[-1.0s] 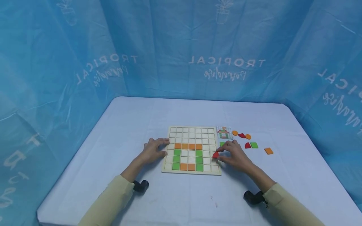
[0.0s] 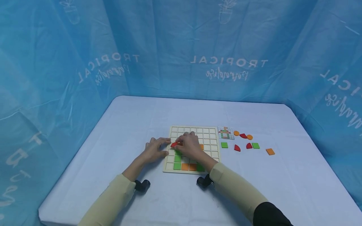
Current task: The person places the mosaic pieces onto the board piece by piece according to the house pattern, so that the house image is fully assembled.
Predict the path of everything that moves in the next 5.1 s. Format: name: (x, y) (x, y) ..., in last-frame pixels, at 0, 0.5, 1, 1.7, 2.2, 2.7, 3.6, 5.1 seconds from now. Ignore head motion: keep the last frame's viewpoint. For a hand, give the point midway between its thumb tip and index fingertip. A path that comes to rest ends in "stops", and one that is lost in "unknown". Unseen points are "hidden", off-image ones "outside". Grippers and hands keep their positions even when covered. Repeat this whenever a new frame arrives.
red quarter-circle tile: (237, 148) (237, 148) (237, 148) (237, 148) (237, 148) (237, 148) (236, 147) (207, 147)
right hand: (172, 144) (171, 144) (171, 145) (182, 141) (213, 144) (234, 147) (231, 147) (202, 147)

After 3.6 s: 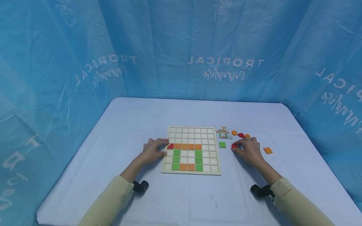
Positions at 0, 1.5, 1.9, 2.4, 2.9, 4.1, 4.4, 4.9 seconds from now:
red quarter-circle tile: (234, 146) (205, 147) stops
right hand: (229, 146) (200, 147) (204, 145) (228, 137) (238, 135) (236, 138) stops

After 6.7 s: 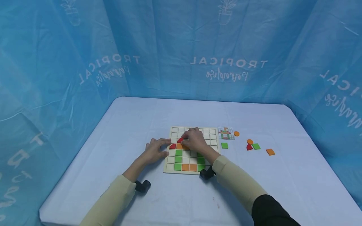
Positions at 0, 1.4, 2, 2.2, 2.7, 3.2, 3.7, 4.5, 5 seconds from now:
green square tile: (225, 146) (225, 146) (225, 146) (225, 146) (224, 145) (223, 144) (203, 140) (186, 140) (187, 141)
right hand: (178, 140) (181, 138) (216, 141) (219, 143) (220, 145) (219, 144) (199, 140) (182, 139) (182, 139)

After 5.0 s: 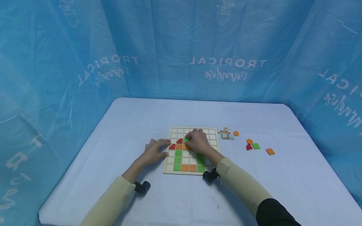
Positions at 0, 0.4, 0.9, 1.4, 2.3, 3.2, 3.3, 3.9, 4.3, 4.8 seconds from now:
green square tile: (256, 146) (256, 146) (256, 146) (256, 145) (256, 147) (215, 139) (207, 139) (193, 141) stops
right hand: (182, 140) (183, 139) (218, 136) (248, 143) (250, 147) (209, 139) (202, 139) (188, 140) stops

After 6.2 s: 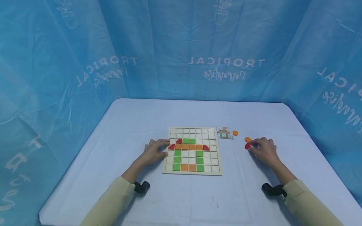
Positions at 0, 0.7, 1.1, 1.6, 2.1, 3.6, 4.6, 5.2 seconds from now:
red quarter-circle tile: (248, 146) (246, 148) (245, 146) (239, 143) (210, 137) (199, 142) stops
right hand: (245, 146) (244, 148) (241, 146) (233, 142) (205, 138) (196, 139) (261, 148) (262, 151)

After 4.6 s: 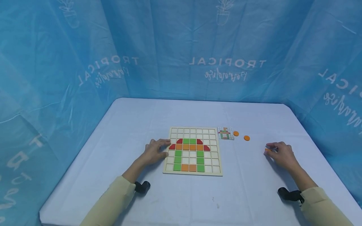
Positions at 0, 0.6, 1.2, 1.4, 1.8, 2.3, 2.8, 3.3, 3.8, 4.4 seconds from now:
orange square tile: hidden (268, 151) (266, 150) (255, 146) (221, 138) (195, 133) (193, 135) stops
right hand: (262, 149) (263, 152) (260, 150) (250, 146) (216, 139) (190, 133) (188, 134) (187, 134) (189, 132) (222, 129)

